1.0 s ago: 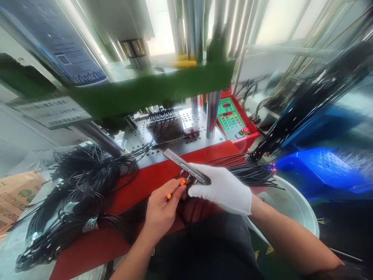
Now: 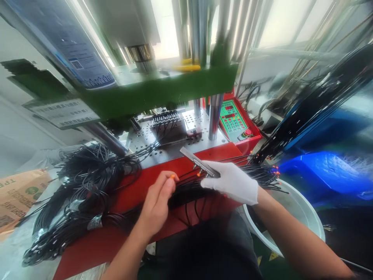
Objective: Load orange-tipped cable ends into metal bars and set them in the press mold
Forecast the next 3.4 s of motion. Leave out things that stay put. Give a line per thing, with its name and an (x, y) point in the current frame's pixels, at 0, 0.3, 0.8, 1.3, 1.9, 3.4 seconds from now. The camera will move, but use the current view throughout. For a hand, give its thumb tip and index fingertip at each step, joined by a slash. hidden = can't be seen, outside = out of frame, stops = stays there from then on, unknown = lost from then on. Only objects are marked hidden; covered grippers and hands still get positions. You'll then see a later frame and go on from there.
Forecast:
metal bar with pins: (200, 163) (195, 166) (193, 169) (192, 169) (198, 165) (214, 172)
metal bar with pins: (165, 114) (165, 114) (165, 114) (165, 114) (165, 114) (161, 129)
bunch of orange-tipped black cables: (174, 178) (186, 180) (186, 183) (189, 179) (186, 168) (179, 183)
bunch of black cables with molded ends: (166, 124) (166, 124) (166, 124) (166, 124) (166, 124) (168, 138)
left hand: (170, 179)/(175, 183) (181, 186)/(187, 185) (182, 189)/(188, 189) (186, 185)/(183, 199) (161, 148)/(152, 139) (148, 183)/(156, 172)
right hand: (203, 185)/(196, 168) (199, 191)/(189, 167) (198, 195)/(187, 173) (198, 191)/(189, 168) (200, 169)/(202, 172) (192, 113)/(188, 124)

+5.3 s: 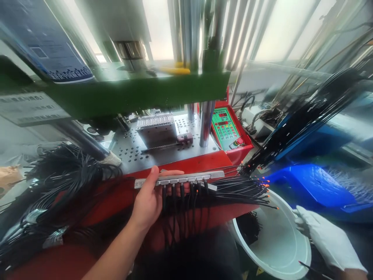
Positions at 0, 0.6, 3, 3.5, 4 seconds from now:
metal bar with pins: (209, 186) (209, 186) (209, 186) (209, 186) (193, 178)
metal bar with pins: (180, 179) (180, 171) (196, 157) (176, 159) (188, 158)
bunch of black cables with molded ends: (182, 193) (174, 194) outside hidden hidden
left hand: (158, 167)/(183, 174) (166, 182)/(183, 187) outside (151, 177)/(154, 173) (164, 177)/(165, 175)

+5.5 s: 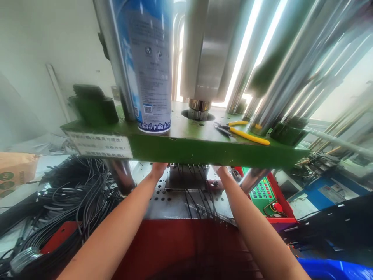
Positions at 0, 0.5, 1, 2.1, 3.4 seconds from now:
bunch of orange-tipped black cables: (192, 173) (194, 173) (197, 174) (199, 198) (197, 191)

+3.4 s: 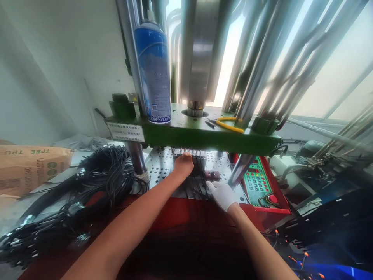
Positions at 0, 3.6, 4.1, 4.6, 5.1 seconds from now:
bunch of orange-tipped black cables: (196, 179) (196, 188) (196, 188) (196, 188) (187, 195)

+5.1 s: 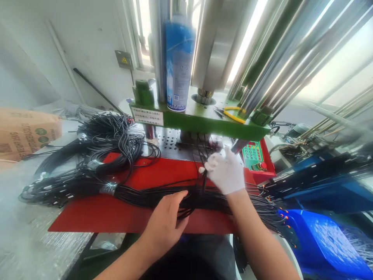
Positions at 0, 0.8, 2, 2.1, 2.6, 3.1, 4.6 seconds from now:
metal bar with pins: (217, 163) (217, 163) (217, 163) (217, 163) (212, 160) (208, 163) (211, 166)
bunch of orange-tipped black cables: (202, 151) (172, 143) stops
bunch of orange-tipped black cables: hidden hidden hidden hidden hidden (189, 183) (230, 177)
left hand: (185, 213)/(187, 191) (127, 143)/(124, 142) (132, 143)/(131, 145) (133, 144)/(131, 146) (156, 171)/(157, 164) (161, 190)/(154, 191) (176, 181)/(172, 182)
right hand: (224, 148)/(216, 159) (194, 178)/(194, 170) (194, 178)/(193, 175) (195, 178)/(194, 175) (210, 161)/(210, 157) (212, 168)/(212, 167) (270, 184)/(270, 174)

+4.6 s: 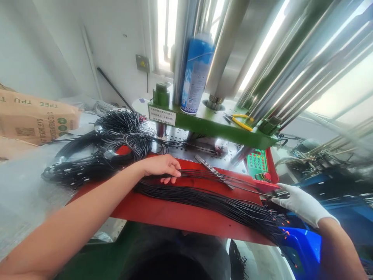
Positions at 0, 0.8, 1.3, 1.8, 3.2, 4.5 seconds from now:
metal bar with pins: (214, 172) (214, 172) (214, 172) (214, 172) (210, 167) (218, 156)
bunch of orange-tipped black cables: (233, 181) (255, 183) (268, 210) (241, 189) (204, 178) (209, 176)
left hand: (182, 177)/(178, 178) (224, 177)/(214, 185) unknown
right hand: (274, 194)/(274, 185) (229, 170)/(216, 164) (284, 195)/(274, 191) (247, 188)/(234, 184) (215, 174)/(219, 174) (226, 164)/(216, 158)

